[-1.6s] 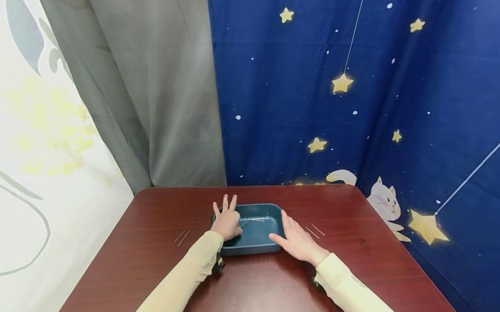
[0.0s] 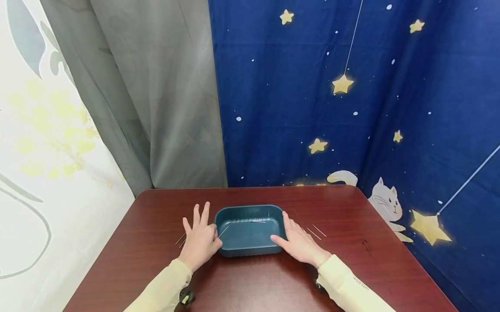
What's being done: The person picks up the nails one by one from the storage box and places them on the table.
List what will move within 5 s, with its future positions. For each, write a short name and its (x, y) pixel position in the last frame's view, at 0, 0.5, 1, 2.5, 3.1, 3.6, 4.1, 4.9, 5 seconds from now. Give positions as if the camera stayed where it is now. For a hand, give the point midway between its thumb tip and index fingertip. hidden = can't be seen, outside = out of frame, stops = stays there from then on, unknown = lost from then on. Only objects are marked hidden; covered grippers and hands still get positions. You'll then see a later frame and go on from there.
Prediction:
thin silver nail: (223, 231) (214, 233) (208, 238) (205, 247) stops
left hand: (210, 241) (203, 244) (197, 251) (197, 250) (210, 228) (245, 219) unknown

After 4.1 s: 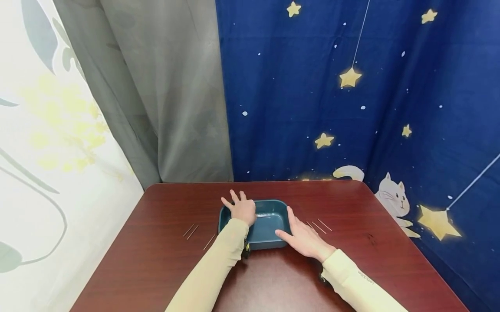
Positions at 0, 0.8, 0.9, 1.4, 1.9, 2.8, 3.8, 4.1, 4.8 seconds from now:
thin silver nail: (264, 216) (264, 216) (265, 216) (260, 214) (242, 210) (232, 216) (212, 239) stops

